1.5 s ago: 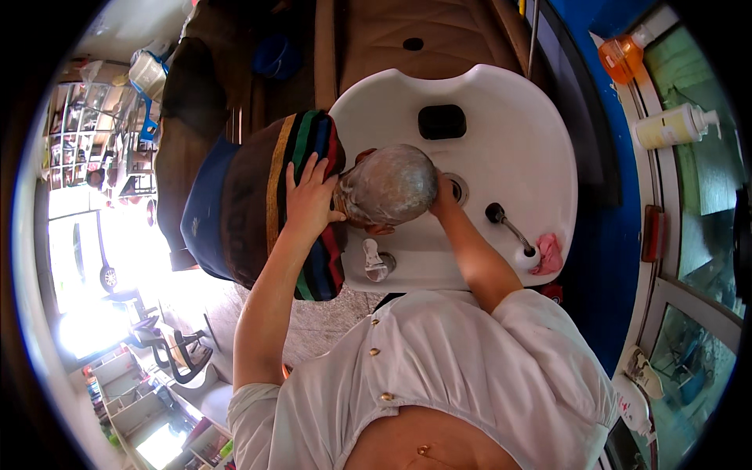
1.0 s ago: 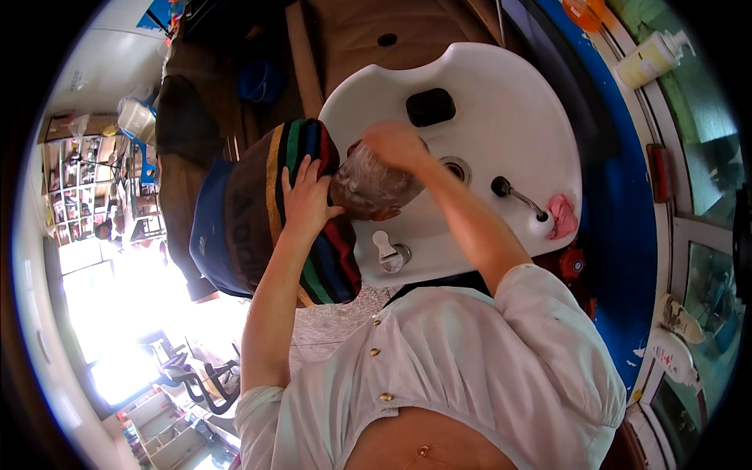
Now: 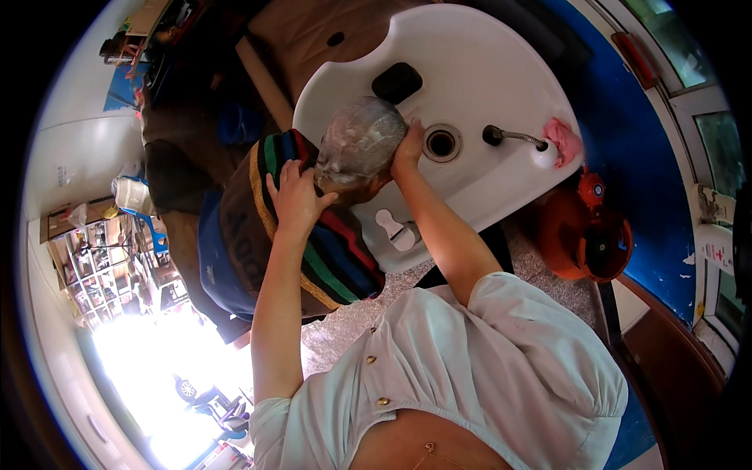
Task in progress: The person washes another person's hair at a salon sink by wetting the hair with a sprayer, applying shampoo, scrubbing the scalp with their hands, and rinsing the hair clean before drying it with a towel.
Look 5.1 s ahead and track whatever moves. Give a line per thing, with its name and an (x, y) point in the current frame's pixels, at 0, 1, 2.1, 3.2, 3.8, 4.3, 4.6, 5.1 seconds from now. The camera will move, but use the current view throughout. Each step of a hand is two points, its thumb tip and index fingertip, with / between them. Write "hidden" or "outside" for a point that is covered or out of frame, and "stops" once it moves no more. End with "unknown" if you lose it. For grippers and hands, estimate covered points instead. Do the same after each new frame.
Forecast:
left hand: (331, 200)/(310, 170) (336, 202)/(316, 173) (343, 210)/(319, 183) (345, 209)/(323, 184) (340, 206)/(321, 182) (340, 201)/(317, 174) stops
right hand: (411, 118)/(412, 113) (392, 106)/(391, 107) (354, 122)/(353, 131) (350, 132)/(349, 139) (337, 154)/(334, 162) (341, 154)/(336, 158) (354, 164)/(341, 164) (356, 174)/(346, 174)

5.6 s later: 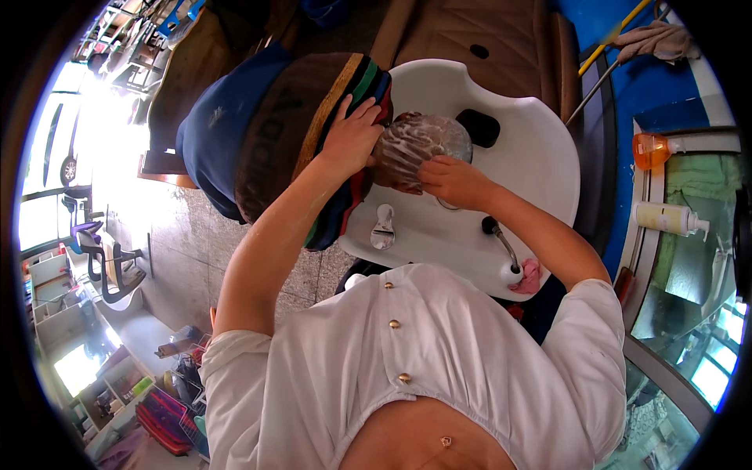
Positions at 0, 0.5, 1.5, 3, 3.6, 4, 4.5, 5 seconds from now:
left hand: (368, 158)/(376, 132) (369, 155)/(381, 117) (367, 154)/(384, 135) (366, 164)/(381, 125) (370, 162)/(379, 124) (378, 162)/(380, 127) (375, 168)/(381, 131) (374, 172)/(383, 130)
right hand: (431, 189)/(419, 185) (398, 174)/(388, 152) (401, 132)/(401, 130) (390, 155)/(399, 132) (455, 164)/(460, 158) (460, 151)/(466, 143) (457, 136)/(452, 138) (452, 125)/(441, 126)

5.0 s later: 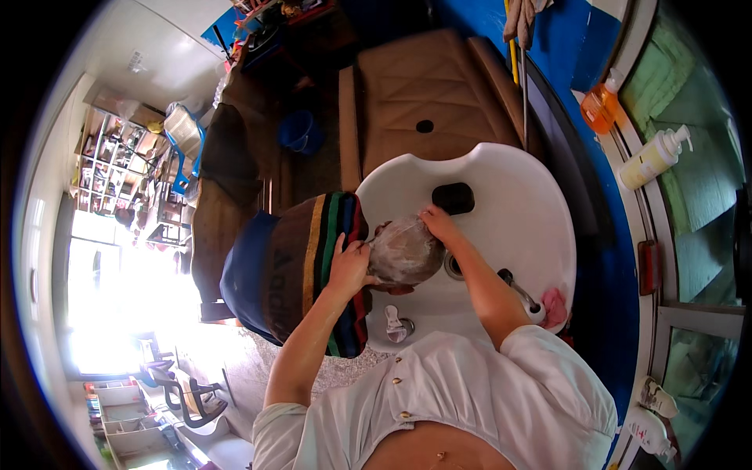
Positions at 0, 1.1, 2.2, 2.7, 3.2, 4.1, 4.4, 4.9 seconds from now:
right hand: (425, 211)/(419, 217) (402, 218)/(399, 225) (414, 222)/(412, 221) (392, 229)/(394, 224) (397, 221)/(397, 219) (435, 226)/(437, 220) (432, 220)/(434, 215) (387, 247)/(381, 238)

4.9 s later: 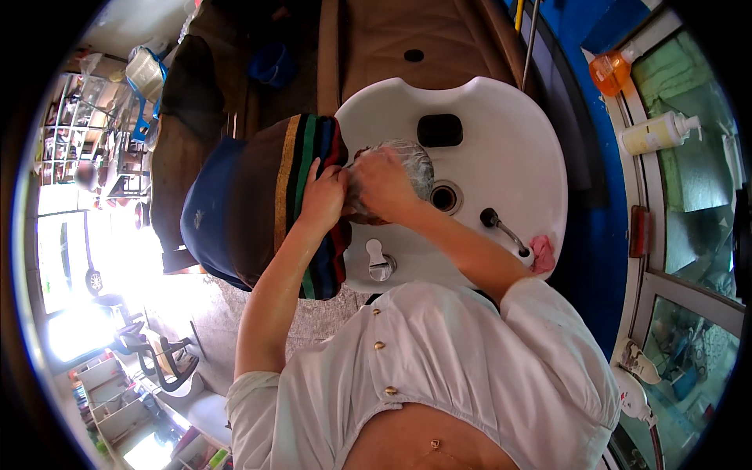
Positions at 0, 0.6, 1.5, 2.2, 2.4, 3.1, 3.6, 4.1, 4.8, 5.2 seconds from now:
black sprayer head with metal hose: (490, 217) (490, 217) (490, 217) (484, 219) (483, 220) (335, 145) (329, 150) (329, 135) (352, 135) (346, 157)
left hand: (347, 208)/(346, 174) (350, 209)/(345, 174) (350, 207)/(347, 169) (342, 202)/(341, 163) (339, 203)/(337, 161) (342, 200)/(337, 161) (343, 201)/(338, 160) (339, 189)/(333, 160) (361, 173)/(332, 133) (365, 167)/(350, 145)
right hand: (368, 175)/(362, 165) (427, 170)/(423, 165) (424, 173)/(411, 180) (474, 215)/(477, 205) (482, 222)/(484, 210) (362, 156)/(362, 113) (354, 159)/(350, 116) (355, 138)/(346, 103) (375, 135)/(356, 112) (366, 154)/(349, 144)

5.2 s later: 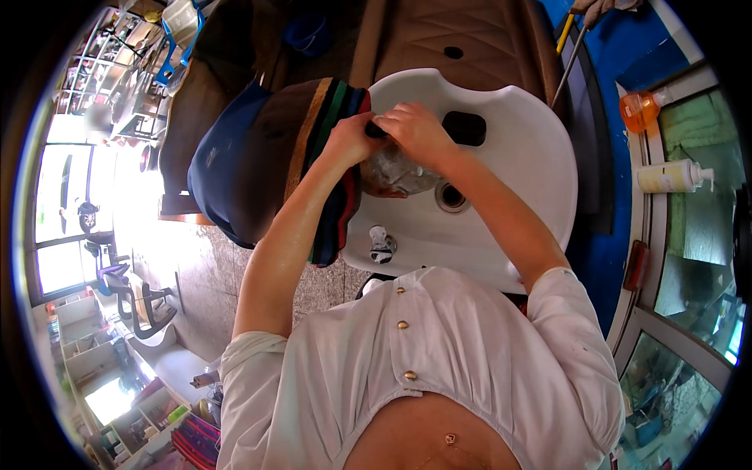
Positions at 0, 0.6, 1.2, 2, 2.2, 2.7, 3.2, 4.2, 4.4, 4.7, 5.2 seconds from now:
black sprayer head with metal hose: (375, 128) (355, 119) (353, 118) (358, 123) (361, 121) (357, 123) (358, 126) (362, 132) stops
left hand: (388, 144)/(378, 121) (368, 122)/(354, 115) (368, 122)/(357, 113) (375, 128)/(364, 121) (372, 126)/(363, 120) (373, 130)/(362, 121) (374, 131)/(366, 123) (381, 138)/(373, 130) stops
right hand: (393, 131)/(378, 118) (387, 146)/(392, 136) (375, 152)/(378, 146) (375, 144)/(376, 141) (380, 143)/(380, 139) (383, 156)/(380, 152) (398, 150)/(391, 136) (419, 197)/(400, 190) (396, 195)/(377, 191) (399, 195)/(380, 190) (401, 193)/(384, 189)

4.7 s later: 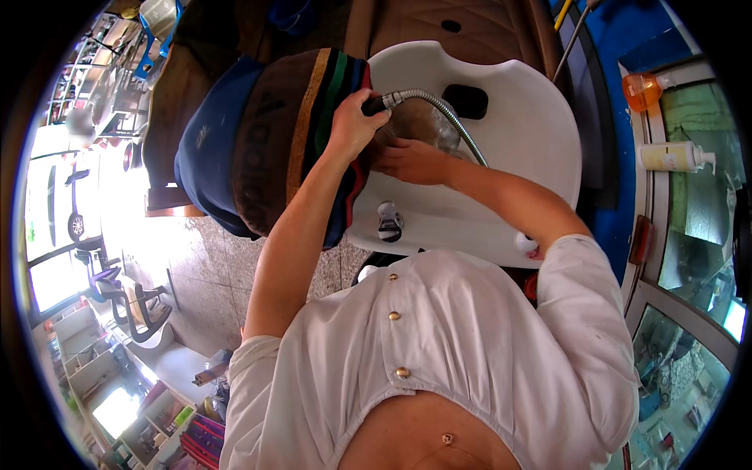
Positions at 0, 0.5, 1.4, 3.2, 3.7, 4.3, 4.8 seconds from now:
left hand: (387, 115)/(377, 102) (387, 115)/(379, 104) (380, 97)/(368, 94) (388, 93)/(371, 85) (391, 92)/(375, 86) (394, 97)/(380, 90) (398, 101)/(384, 93)
right hand: (404, 170)/(384, 166) (407, 168)/(388, 165) (404, 138)/(397, 125) (403, 109)/(398, 113) (422, 113)/(414, 116) (425, 104)/(416, 111) (437, 110)/(433, 110)

